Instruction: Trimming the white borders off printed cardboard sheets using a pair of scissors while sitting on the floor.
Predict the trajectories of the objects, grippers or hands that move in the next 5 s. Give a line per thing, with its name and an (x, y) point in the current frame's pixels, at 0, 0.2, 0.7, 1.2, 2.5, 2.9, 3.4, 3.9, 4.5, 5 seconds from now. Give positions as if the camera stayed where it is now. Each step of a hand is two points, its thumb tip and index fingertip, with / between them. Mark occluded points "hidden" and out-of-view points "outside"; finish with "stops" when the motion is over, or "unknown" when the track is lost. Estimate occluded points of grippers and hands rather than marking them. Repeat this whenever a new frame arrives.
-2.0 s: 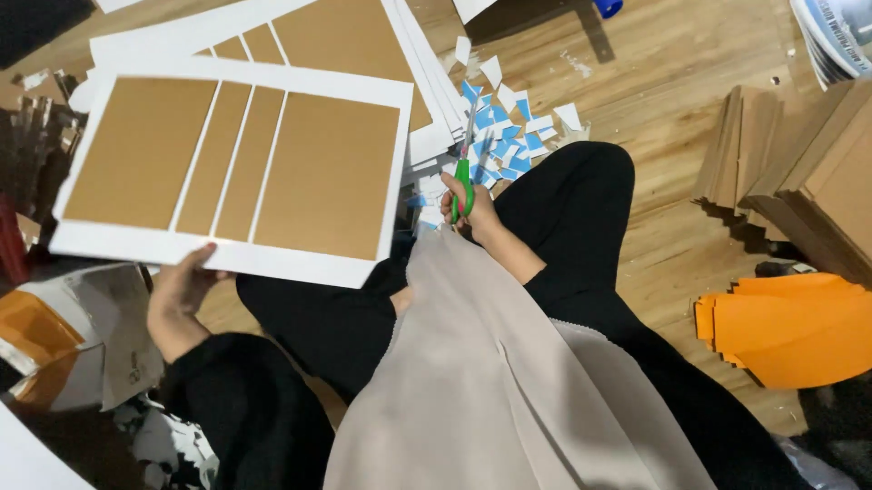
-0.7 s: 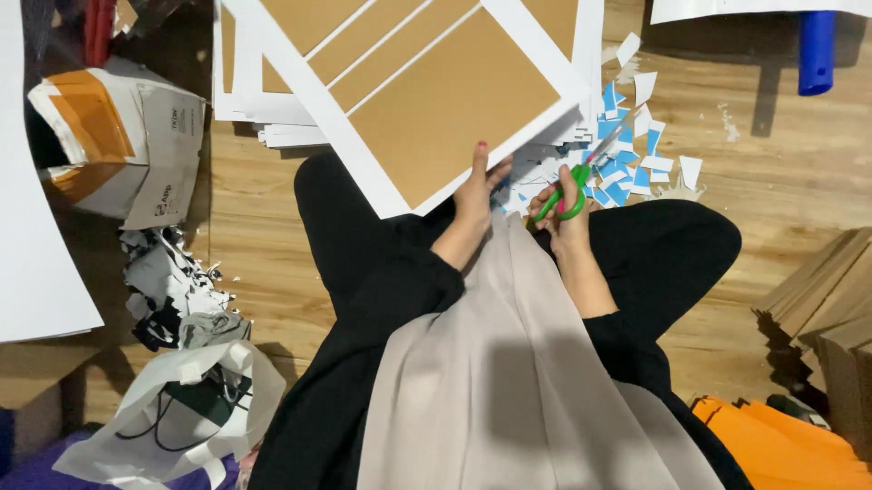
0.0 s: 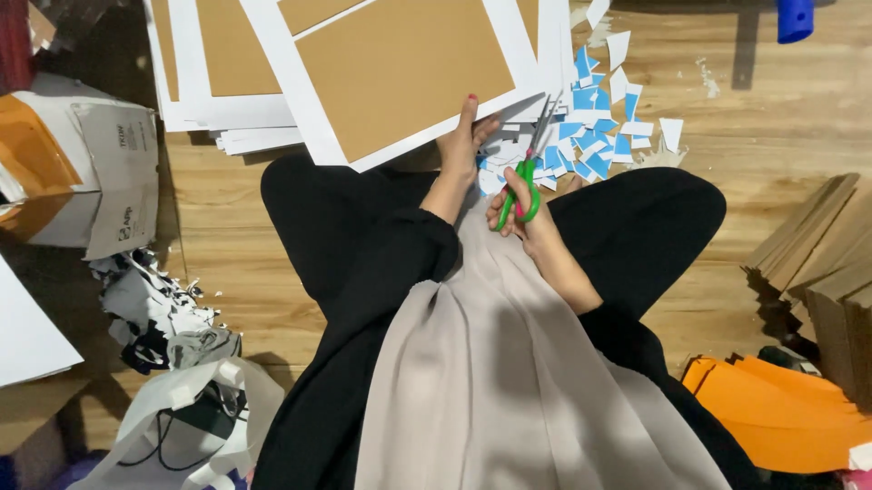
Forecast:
green-handled scissors: (526, 169) (511, 164) (510, 143) (510, 142) (515, 133) (514, 131) (532, 129) (552, 130) (541, 147) (585, 134)
white-bordered brown cardboard sheet: (368, 34) (373, 39) (369, 48) (370, 47) (372, 37) (372, 38) (379, 12) (397, 11) (400, 31) (378, 50)
left hand: (473, 93)/(471, 100) (476, 97)/(479, 96) (473, 103)/(475, 100) (473, 103)/(475, 100) (475, 94)/(482, 100) (473, 97)/(477, 104) (354, 149)/(352, 152) (397, 187)/(388, 188) (412, 207)/(402, 209) (359, 191)/(346, 182)
right hand: (507, 168)/(495, 203) (494, 165)/(488, 200) (491, 152)/(490, 184) (492, 153)/(491, 185) (496, 144)/(500, 183) (495, 143)/(498, 181) (512, 135)/(508, 172) (527, 137)/(520, 168) (530, 143)/(524, 170) (557, 126)/(550, 145)

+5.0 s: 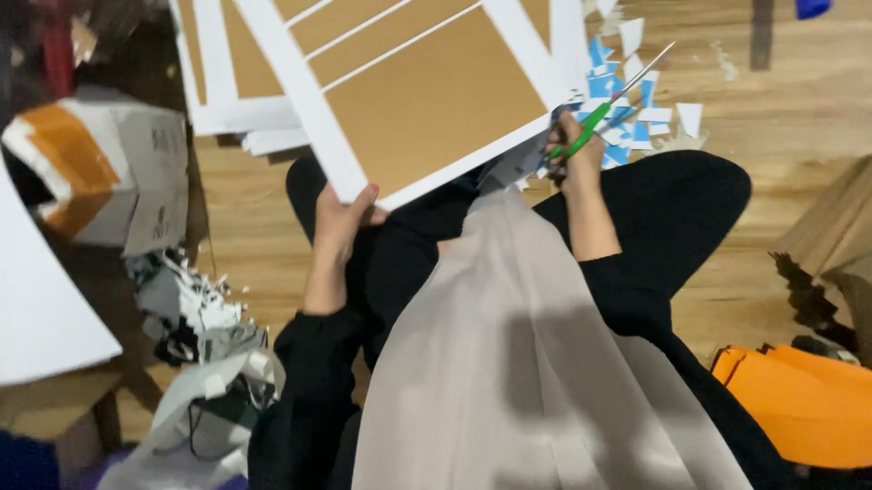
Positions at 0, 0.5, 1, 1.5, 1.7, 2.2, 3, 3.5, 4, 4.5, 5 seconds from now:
green-handled scissors: (599, 114) (575, 94) (570, 107) (599, 78) (597, 4) (537, 123) (511, 158) (502, 163) (500, 157) stops
white-bordered brown cardboard sheet: (388, 41) (448, 89) (455, 45) (378, 108) (353, 146) (336, 128) (328, 135) stops
left hand: (375, 183)/(361, 175) (398, 153)/(408, 147) (347, 62)/(372, 58) (455, 208)/(469, 202) (439, 194)/(485, 187) (512, 183)/(525, 219) (470, 97)/(486, 106) (470, 120)/(484, 133) (446, 134)/(455, 143) stops
right hand: (570, 108)/(563, 128) (551, 113)/(562, 127) (539, 123)/(538, 136) (549, 106)/(561, 103) (561, 17)/(566, 28) (512, 135)/(513, 146) (496, 174)/(507, 199) (489, 184)/(504, 201) (486, 176)/(499, 196) stops

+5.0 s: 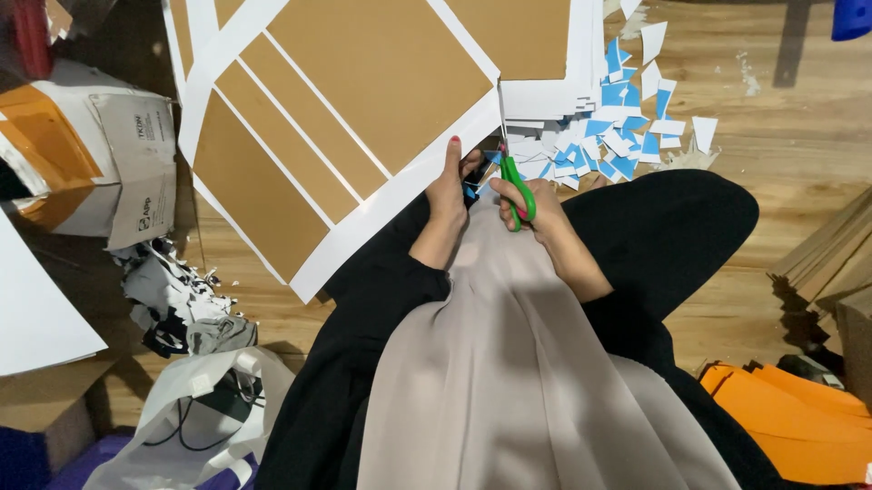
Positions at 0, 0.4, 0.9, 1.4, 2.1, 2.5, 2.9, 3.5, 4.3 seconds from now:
green-handled scissors: (507, 161) (507, 157) (508, 153) (509, 148) (509, 145) (508, 142) (505, 145) (496, 152) (613, 102)
white-bordered brown cardboard sheet: (322, 120) (323, 120) (323, 122) (325, 122) (326, 123) (327, 121) (329, 120) (335, 118) (346, 127)
left hand: (453, 135)/(463, 144) (454, 139)/(465, 148) (455, 141)/(467, 150) (457, 142)/(469, 151) (459, 142)/(470, 150) (462, 142)/(467, 151) (466, 133)/(465, 158) (473, 133)/(477, 165) (488, 144)/(501, 161)
right hand: (492, 180)/(505, 206) (492, 174)/(503, 203) (492, 169)/(504, 199) (491, 165)/(502, 194) (491, 162)/(502, 193) (489, 162)/(499, 191) (484, 163)/(490, 187) (473, 162)/(477, 184) (582, 104)/(577, 133)

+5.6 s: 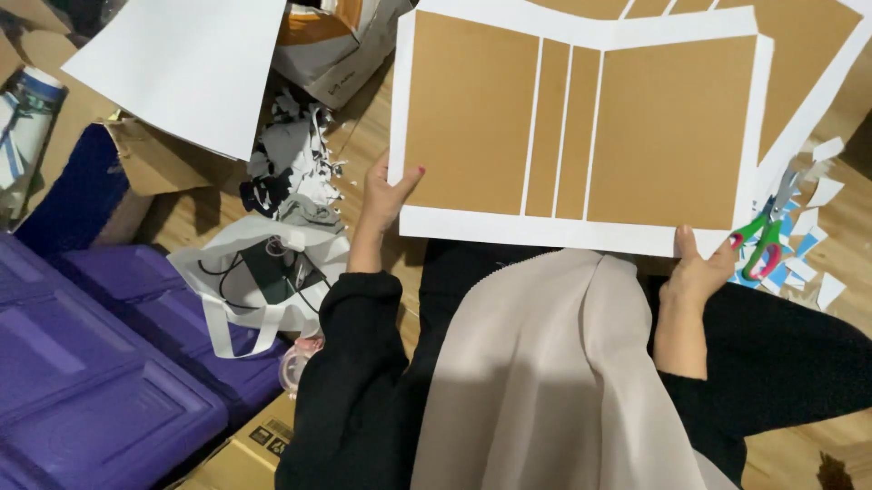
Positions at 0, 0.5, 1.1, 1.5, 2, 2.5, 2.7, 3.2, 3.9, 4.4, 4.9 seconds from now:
green-handled scissors: (770, 225) (770, 225) (770, 225) (747, 242) (739, 244) (791, 214) (796, 203) outside (767, 206) (757, 206) (666, 263)
white-bordered brown cardboard sheet: (572, 132) (663, 110) hidden hidden hidden hidden hidden hidden hidden hidden hidden
white-bordered brown cardboard sheet: (681, 7) (681, 7) (681, 7) (681, 7) (681, 7) (681, 7) (681, 7) (720, 47) (641, 83) (620, 85) (608, 76)
left hand: (418, 171)/(411, 147) (461, 139)/(458, 115) outside (653, 161)/(705, 128) (647, 163)/(707, 130) (657, 188)/(701, 167) (667, 228)/(678, 219) (626, 99)/(624, 121) (626, 229)/(645, 254) (693, 198)/(677, 204) (677, 167)/(675, 181)
right hand: (686, 231)/(704, 223) (756, 254)/(788, 247) outside (749, 259)/(775, 272) (717, 264)/(743, 270) (757, 221)/(757, 231) (763, 213)/(764, 221) (820, 204)/(824, 217) (735, 206)/(736, 224) (716, 208)/(722, 226) (660, 254)/(632, 279)

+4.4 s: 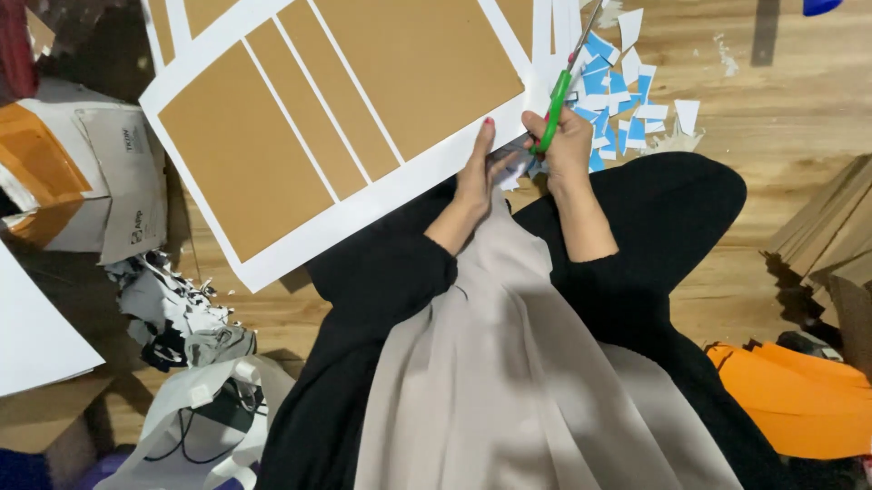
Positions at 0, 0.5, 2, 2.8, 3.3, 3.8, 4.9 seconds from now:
green-handled scissors: (563, 84) (521, 186) (515, 152) (514, 149) (513, 140) (510, 137) (566, 127)
white-bordered brown cardboard sheet: (330, 98) (317, 93) (314, 95) (315, 91) (313, 89) (314, 90) (336, 88)
left hand: (497, 124)/(500, 126) (469, 102)/(483, 109) (466, 112)/(483, 121) (467, 111)/(485, 123) (468, 113)/(488, 130) (470, 113)/(488, 133) (500, 123)/(476, 135)
right hand: (525, 115)/(541, 128) (502, 194)/(499, 225) (498, 165)/(507, 196) (498, 164)/(509, 198) (494, 156)/(505, 188) (485, 155)/(494, 181) (541, 132)/(531, 150)

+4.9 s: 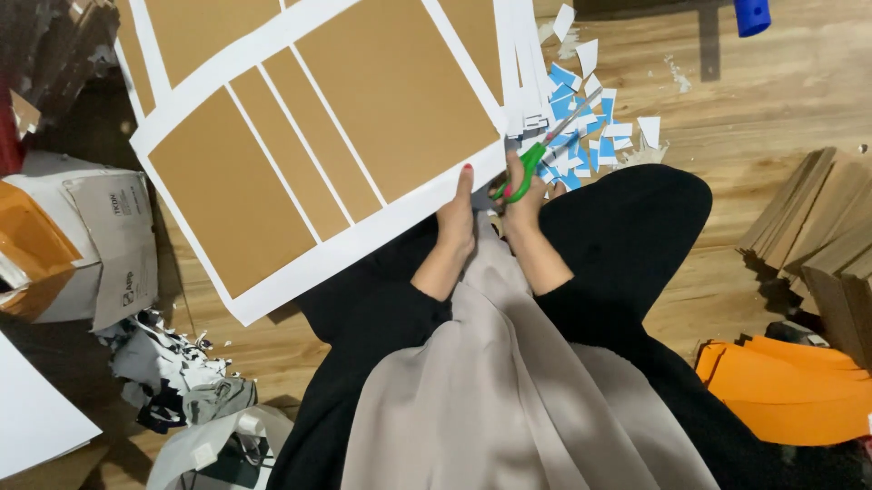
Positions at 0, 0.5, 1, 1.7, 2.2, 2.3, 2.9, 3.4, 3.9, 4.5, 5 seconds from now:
green-handled scissors: (535, 152) (533, 120) (508, 66) (480, 175) (480, 166) (480, 166) (479, 157) (479, 151) stops
white-bordered brown cardboard sheet: (316, 143) (330, 118) (303, 105) (293, 102) stops
left hand: (472, 156)/(453, 168) (485, 181)/(466, 189) (437, 129)/(437, 141) (449, 116)/(453, 130) (450, 122)/(453, 135) (449, 122)/(453, 135) (447, 118)/(455, 130) (448, 120)/(458, 133) (449, 119)/(459, 134) stops
right hand: (513, 159)/(507, 176) (483, 144)/(500, 166) (471, 97)/(489, 123) (461, 188)/(472, 215) (461, 181)/(473, 209) (461, 180)/(472, 210) (460, 170)/(472, 202) (460, 163)/(471, 195) (460, 158)/(471, 190) stops

